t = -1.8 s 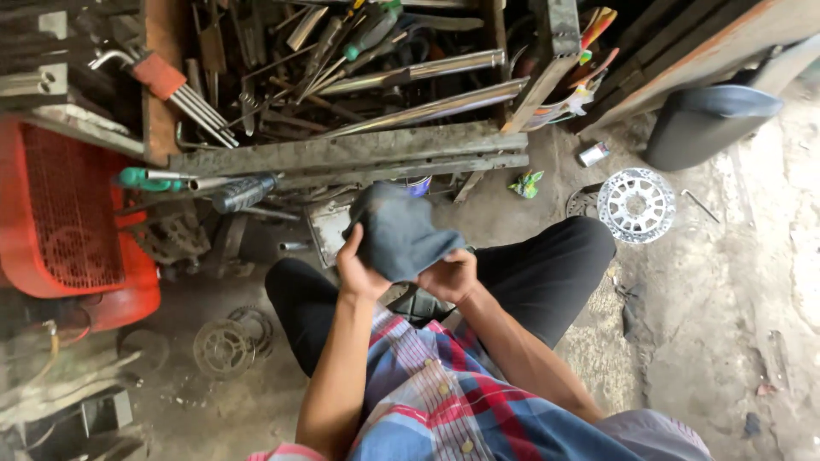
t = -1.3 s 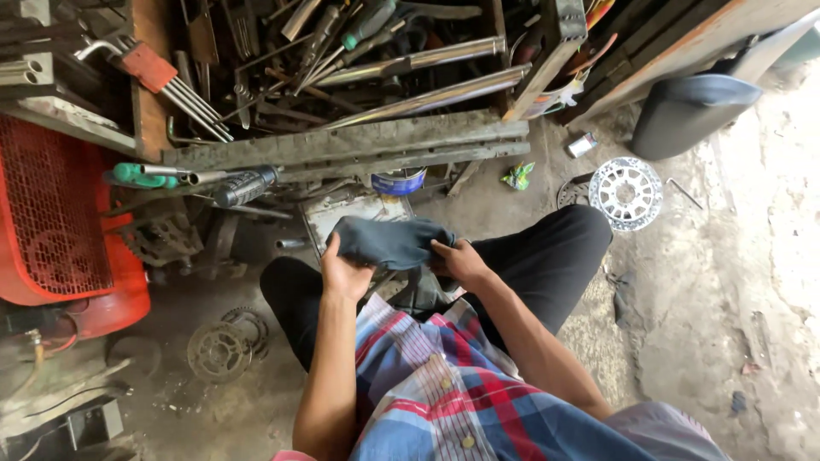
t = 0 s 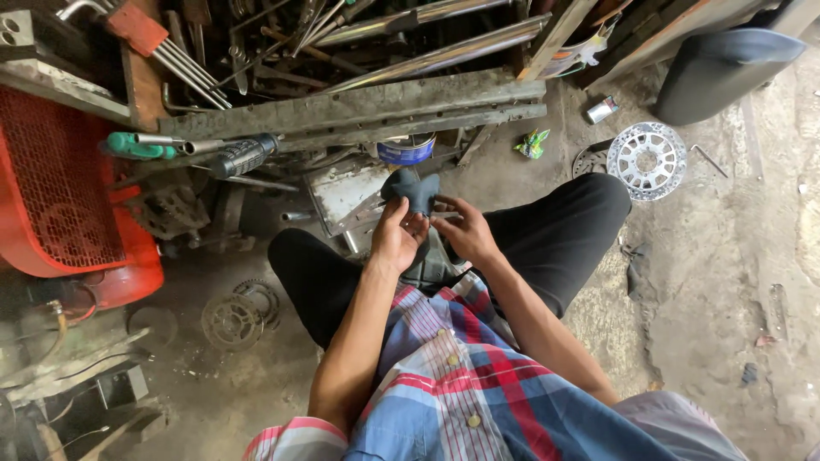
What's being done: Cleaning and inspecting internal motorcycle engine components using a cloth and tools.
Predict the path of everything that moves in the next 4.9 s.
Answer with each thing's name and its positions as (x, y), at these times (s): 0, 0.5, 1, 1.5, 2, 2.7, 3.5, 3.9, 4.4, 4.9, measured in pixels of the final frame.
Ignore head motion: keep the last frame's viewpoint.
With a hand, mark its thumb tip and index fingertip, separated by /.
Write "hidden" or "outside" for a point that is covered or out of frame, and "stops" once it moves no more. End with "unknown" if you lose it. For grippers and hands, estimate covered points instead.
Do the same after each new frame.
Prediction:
dark blue-grey cloth: (411, 191) (408, 199) (425, 204) (399, 221) (409, 238) (407, 230) (359, 170) (399, 166) (399, 166) hidden
small thin metal part: hidden hidden (409, 220) hidden hidden hidden (451, 218) (459, 222) stops
left hand: (403, 200)/(403, 200) (406, 201)/(405, 197) (401, 210)/(400, 209) (414, 228)/(393, 223) (403, 222)/(400, 220) (389, 227)/(398, 236) (340, 167)/(293, 165) (332, 148)/(298, 114) (383, 150)/(340, 93) (426, 147)/(395, 90)
right hand: (434, 219)/(434, 201) (422, 223)/(423, 210) (427, 217)/(428, 205) (418, 245)/(421, 231) (410, 250)/(409, 236) (403, 266)/(405, 246) (469, 223)/(464, 219) (464, 222)/(458, 218) stops

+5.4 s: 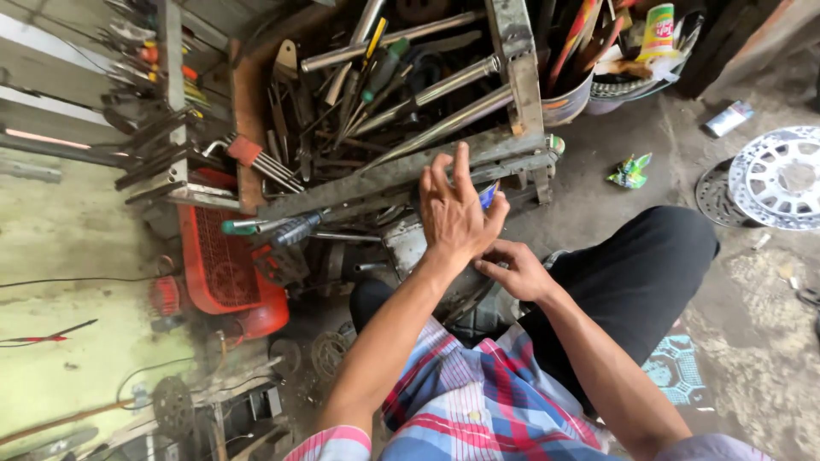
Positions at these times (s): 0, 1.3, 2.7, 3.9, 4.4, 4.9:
dark blue-grey cloth: hidden hidden (405, 256) (373, 292) (386, 289) (387, 276)
green-handled screwdriver: (378, 78) (378, 78) hidden (400, 94) (372, 88) (320, 188)
left hand: (499, 193)/(458, 144) (674, 239)/(658, 161) (429, 268)/(427, 268) (398, 291)/(395, 283) (407, 287)/(404, 281) (412, 272)/(410, 266)
right hand: (479, 265)/(474, 258) (489, 212)/(495, 214) (436, 270)/(442, 258) (406, 103)/(388, 77) (351, 98)/(354, 81) (298, 215)/(294, 192)

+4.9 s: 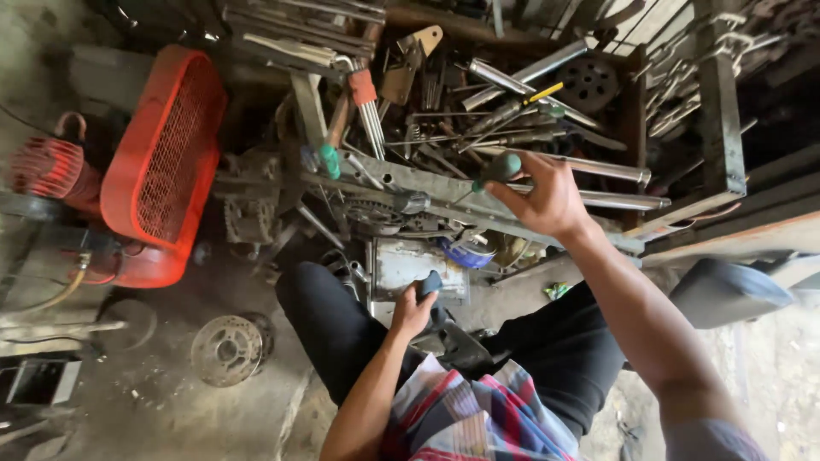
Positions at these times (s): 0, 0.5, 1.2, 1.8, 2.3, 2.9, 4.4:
green-handled screwdriver: (495, 173) (487, 180) (453, 207) stops
grey-handled screwdriver: (493, 120) (493, 120) (493, 120) (498, 120) (527, 110) (500, 193) (512, 222)
olive-brown-handled screwdriver: hidden hidden hidden hidden hidden (547, 132) (536, 149)
right hand: (490, 188)/(500, 163) (476, 192)/(486, 166) (488, 186)/(507, 145) (509, 126)/(504, 102) (538, 106)/(550, 94) (497, 197)/(514, 175) (536, 161)/(537, 139)

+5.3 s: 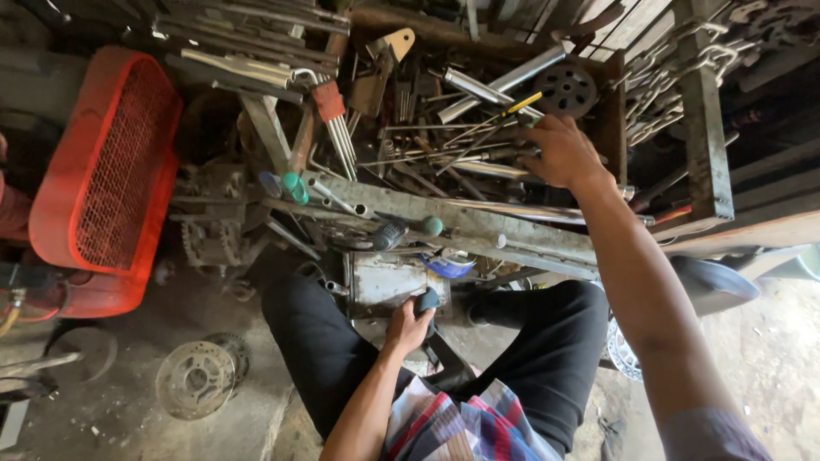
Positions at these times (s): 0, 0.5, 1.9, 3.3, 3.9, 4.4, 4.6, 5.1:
olive-brown-handled screwdriver: (523, 149) (559, 150) (523, 245) (540, 251) stops
yellow and black screwdriver: (515, 108) (515, 108) (515, 108) (523, 106) (603, 73) (645, 232) (620, 237) (600, 238)
right hand: (522, 162)/(516, 135) (565, 162)/(580, 136) (540, 246)/(556, 206) (537, 98)/(547, 94) (642, 60)/(635, 64) (680, 225)/(682, 209) (643, 232)/(651, 215) (613, 234)/(623, 216)

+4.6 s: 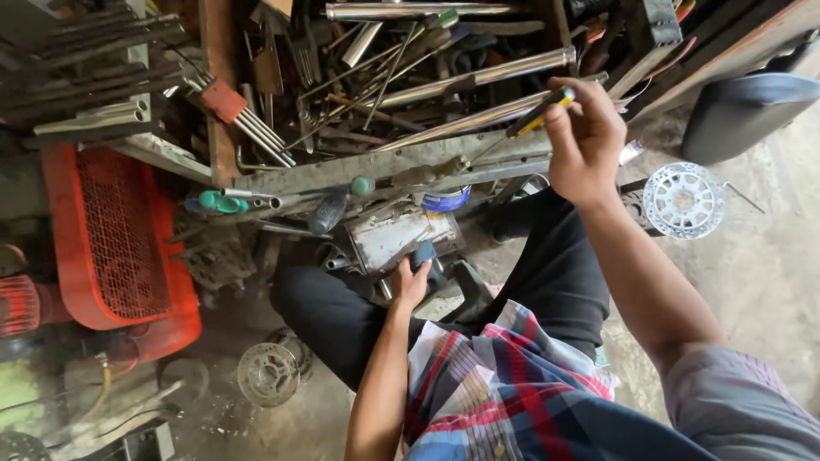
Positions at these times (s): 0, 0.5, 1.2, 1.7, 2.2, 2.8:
yellow and black screwdriver: (532, 119) (508, 129) (504, 147) hidden hidden hidden
dark-handled thin screwdriver: hidden hidden (432, 44) (432, 44) (442, 27) outside
right hand: (550, 104)/(554, 82) (515, 120)/(521, 97) (526, 117)/(502, 118) (495, 55)/(482, 68) (453, 35)/(450, 10) outside

